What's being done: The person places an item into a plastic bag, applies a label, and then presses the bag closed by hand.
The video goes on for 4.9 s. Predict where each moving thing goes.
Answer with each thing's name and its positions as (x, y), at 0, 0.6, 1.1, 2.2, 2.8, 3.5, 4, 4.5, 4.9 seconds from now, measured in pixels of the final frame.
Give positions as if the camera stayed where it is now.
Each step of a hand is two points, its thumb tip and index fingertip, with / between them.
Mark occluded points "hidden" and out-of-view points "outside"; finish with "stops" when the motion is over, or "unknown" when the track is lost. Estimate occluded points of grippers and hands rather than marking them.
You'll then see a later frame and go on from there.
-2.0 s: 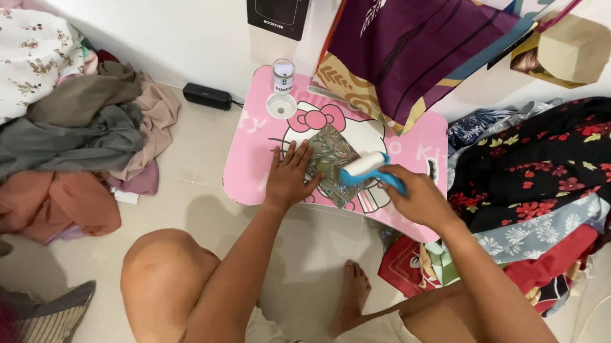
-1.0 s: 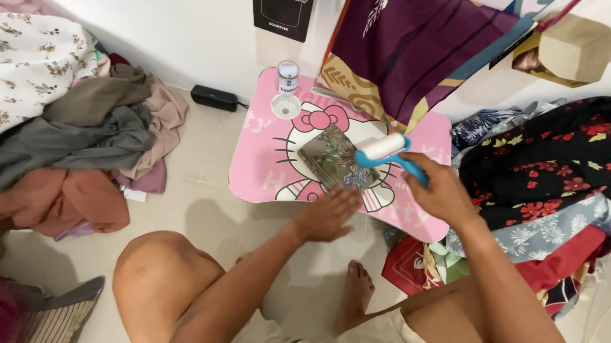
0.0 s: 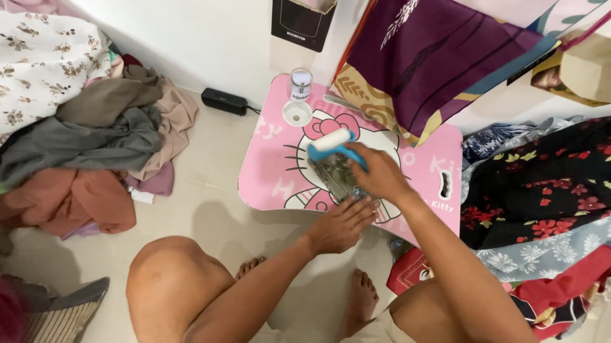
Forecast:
blue lint roller: (334, 148) (349, 144) (375, 166) (372, 202) (375, 169) (475, 170) outside outside outside
folded olive patterned scarf in clear plastic bag: (341, 171) (346, 170) (346, 173) (347, 168) (348, 171) (355, 179) (347, 184) (354, 185) (357, 190)
left hand: (362, 231)/(379, 212) (354, 228)/(369, 206) (335, 183)/(328, 160) (334, 177)/(328, 160) (339, 184)/(328, 159) (335, 190)/(327, 164) (326, 194)/(318, 163) (339, 208)/(334, 180) (334, 216)/(337, 195)
right hand: (354, 165)/(345, 148) (365, 158)/(357, 143) (392, 183)/(385, 167) (392, 221)/(382, 204) (390, 188)/(383, 171) (486, 197)/(484, 173) (582, 123)/(607, 105) (524, 154)/(566, 130) (366, 232)/(372, 191)

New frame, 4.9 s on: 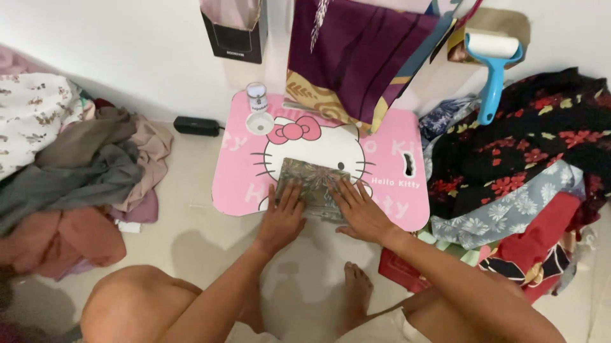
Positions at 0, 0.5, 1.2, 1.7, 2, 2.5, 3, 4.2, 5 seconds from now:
blue lint roller: (495, 64) (495, 64) (495, 64) (495, 64) (495, 64) (500, 76) (452, 71) (286, 184) (281, 162)
folded olive patterned scarf in clear plastic bag: (314, 190) (314, 186) (319, 185) (322, 180) (315, 187) (307, 191) (308, 177) (307, 180) (302, 181)
left hand: (303, 218)/(301, 198) (290, 204)/(295, 193) (297, 165)/(295, 154) (341, 174)/(336, 157) (352, 195)/(339, 171) (350, 219)/(342, 184) (357, 209)/(343, 170) (360, 212)/(345, 177) (351, 224)/(341, 181)
right hand: (335, 228)/(332, 189) (343, 205)/(331, 192) (348, 171)/(343, 157) (369, 156)/(364, 143) (423, 122)/(418, 119) (479, 104)/(505, 84) (462, 115)/(473, 87) (316, 194)/(304, 184) (312, 169)/(298, 160)

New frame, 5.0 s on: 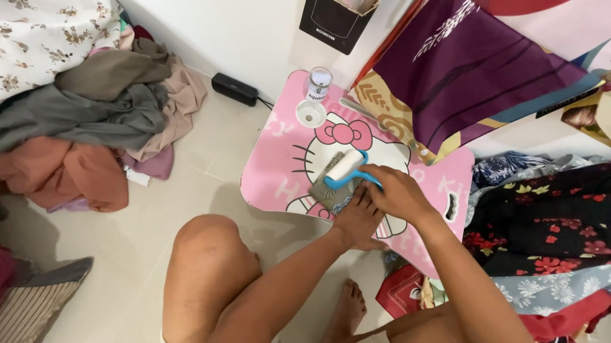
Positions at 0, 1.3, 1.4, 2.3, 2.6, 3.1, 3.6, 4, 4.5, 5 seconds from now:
blue lint roller: (349, 171) (361, 181) (354, 174) (373, 186) (394, 208) (369, 211) (377, 188) (396, 208) (365, 213) (389, 204)
left hand: (385, 249)/(385, 201) (385, 249)/(386, 204) (385, 249)/(387, 203) (340, 180)/(344, 160) stops
right hand: (372, 185)/(358, 171) (383, 195)/(371, 181) (377, 189)/(365, 174) (396, 203)/(384, 186) (418, 225)/(405, 207) (393, 229)/(379, 212) (396, 208)/(386, 190) (418, 224)/(405, 208) (384, 229)/(372, 212) (409, 222)/(400, 203)

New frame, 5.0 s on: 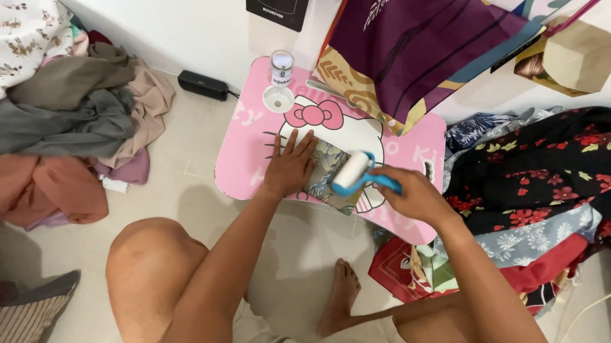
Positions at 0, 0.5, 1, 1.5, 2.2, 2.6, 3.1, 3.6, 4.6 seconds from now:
blue lint roller: (360, 177) (370, 181) (347, 177) (367, 202) (366, 203) (352, 167) (388, 183) (336, 171) (333, 166)
left hand: (314, 161)/(316, 140) (315, 162)/(316, 140) (314, 161)/(315, 140) (315, 161)/(315, 139) (315, 162)/(316, 139) (314, 160)/(315, 138) (313, 158)/(316, 135) (364, 215)/(359, 185) (344, 214)/(361, 185)
right hand: (382, 192)/(372, 175) (394, 193)/(381, 180) (368, 194)/(356, 176) (392, 216)/(379, 203) (390, 215)/(375, 205) (373, 182)/(362, 167) (410, 199)/(399, 182) (358, 189)/(347, 171) (355, 177)/(343, 164)

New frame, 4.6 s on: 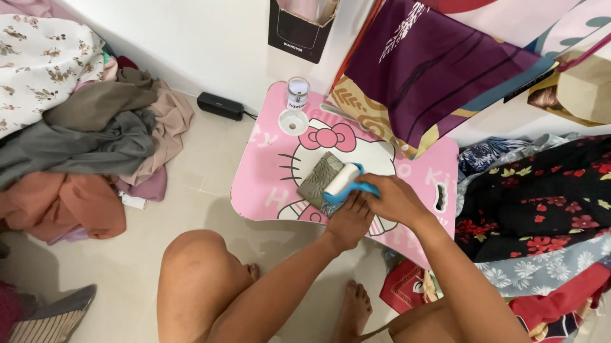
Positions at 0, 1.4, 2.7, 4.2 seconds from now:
blue lint roller: (347, 185) (380, 199) (370, 188) (579, 120)
left hand: (355, 231)/(372, 203) (328, 188)/(331, 167) (334, 186)/(336, 165) (291, 197)/(297, 199)
right hand: (369, 197)/(357, 183) (401, 212)/(391, 198) (390, 203)/(379, 188) (555, 142)/(577, 125)

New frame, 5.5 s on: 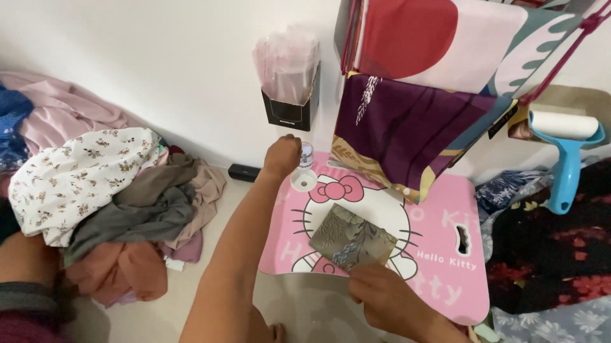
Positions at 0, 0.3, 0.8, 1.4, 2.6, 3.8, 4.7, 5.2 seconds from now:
folded olive patterned scarf in clear plastic bag: (352, 242) (352, 242) (352, 242) (352, 242) (359, 250) (356, 250) (358, 259) (358, 259)
white hijabku label sticker: hidden hidden hidden (325, 158) (363, 223) (361, 237) (361, 246) (361, 246)
left hand: (296, 150)/(296, 149) (295, 152)/(297, 150) (297, 152)/(299, 152) (316, 163)/(313, 160) (345, 244)/(341, 232) (330, 266)/(331, 246) (331, 274)/(338, 260) (329, 274)/(345, 256)
right hand: (367, 297)/(360, 297) (342, 319)/(336, 311) (342, 315)/(332, 312) (360, 253)/(355, 246) (375, 223)/(371, 217) (365, 270)/(365, 237) (391, 293)/(368, 257) (386, 294)/(366, 256)

